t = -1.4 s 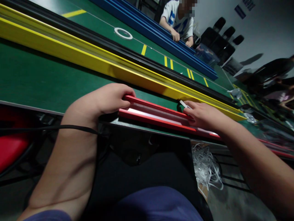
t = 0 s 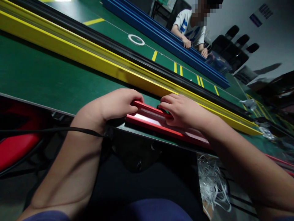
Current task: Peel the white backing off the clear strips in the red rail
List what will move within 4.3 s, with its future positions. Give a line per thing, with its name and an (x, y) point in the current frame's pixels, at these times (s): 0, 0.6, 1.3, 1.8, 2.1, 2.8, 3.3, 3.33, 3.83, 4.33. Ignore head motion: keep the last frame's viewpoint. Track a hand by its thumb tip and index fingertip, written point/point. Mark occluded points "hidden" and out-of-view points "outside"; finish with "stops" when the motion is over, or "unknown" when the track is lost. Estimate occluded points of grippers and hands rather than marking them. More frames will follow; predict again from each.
long red rail: (191, 136) (168, 130) (157, 128) (160, 129) (160, 129) (160, 129) (161, 130) (161, 130) (161, 130) (167, 129)
right hand: (167, 118)/(161, 111) (143, 109)/(147, 109) (142, 109)/(147, 111) (141, 109)/(145, 111) (143, 111)/(145, 111) (144, 111)/(145, 111) (143, 110)/(145, 111) (143, 110)/(145, 111) (144, 110)/(146, 112) (143, 110)/(143, 112)

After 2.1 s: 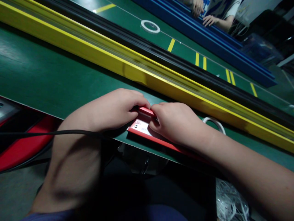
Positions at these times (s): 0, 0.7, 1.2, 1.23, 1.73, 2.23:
long red rail: (172, 145) (172, 145) (173, 145) (173, 145) (174, 146) (181, 143)
left hand: (136, 113)/(147, 114) (141, 115)/(147, 115) stops

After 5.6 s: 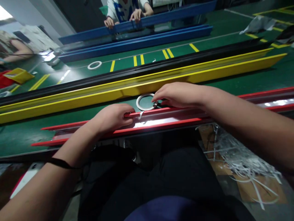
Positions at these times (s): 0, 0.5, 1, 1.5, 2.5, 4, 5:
long red rail: (179, 117) (172, 117) (167, 123) (142, 123) (145, 120) stops
white tape roll: (147, 102) (169, 93) (166, 97) (162, 100) (160, 98) stops
left hand: (134, 119)/(131, 119) (133, 120)/(132, 119) (125, 117)/(117, 123) (107, 119)/(100, 125) (137, 108)/(138, 112) (147, 110)/(142, 112) (152, 109)/(147, 114)
right hand: (164, 102)/(154, 104) (168, 97)/(171, 96) unknown

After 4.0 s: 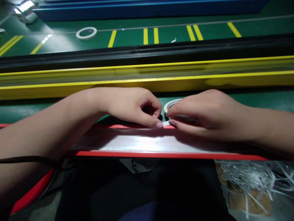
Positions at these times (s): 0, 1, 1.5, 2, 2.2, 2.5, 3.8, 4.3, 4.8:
long red rail: (156, 142) (156, 142) (156, 142) (156, 142) (156, 142) (156, 142) (156, 142) (156, 142) (145, 130)
white tape roll: (179, 108) (179, 107) (179, 108) (179, 112) (182, 113) (182, 115) (187, 117) (184, 112) (181, 114)
left hand: (160, 127)/(150, 125) (169, 127)/(156, 127) (166, 130)/(150, 124) (158, 139)/(145, 125) (152, 142)/(145, 126) (151, 140)/(145, 125) (146, 137)/(142, 120) (143, 124)/(141, 120) (106, 129)/(99, 120)
right hand: (176, 124)/(175, 124) (173, 123)/(165, 119) (176, 121)/(172, 120) (180, 129)/(165, 121) (185, 137)/(171, 133) (193, 145)/(178, 140) (187, 142)/(164, 138) (183, 135)/(174, 132) (177, 136)/(163, 128)

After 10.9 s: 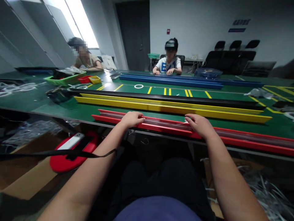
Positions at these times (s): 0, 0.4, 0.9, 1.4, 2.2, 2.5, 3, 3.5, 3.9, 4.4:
left hand: (145, 119)/(142, 120) (146, 119)/(143, 120) (147, 118)/(143, 119) (146, 119)/(141, 118) (146, 117)/(142, 119) (145, 117)/(142, 119) (145, 117)/(142, 119) (132, 115)/(131, 117) (114, 113)/(112, 117) (116, 115)/(115, 115)
right hand: (186, 118)/(185, 116) (185, 118)/(185, 120) (185, 117)/(185, 118) (187, 115)/(186, 116) (187, 117)/(187, 118) (186, 119)/(189, 118) (186, 118)/(189, 120) (173, 114)/(175, 117) (152, 114)/(155, 114) (192, 125)/(191, 125)

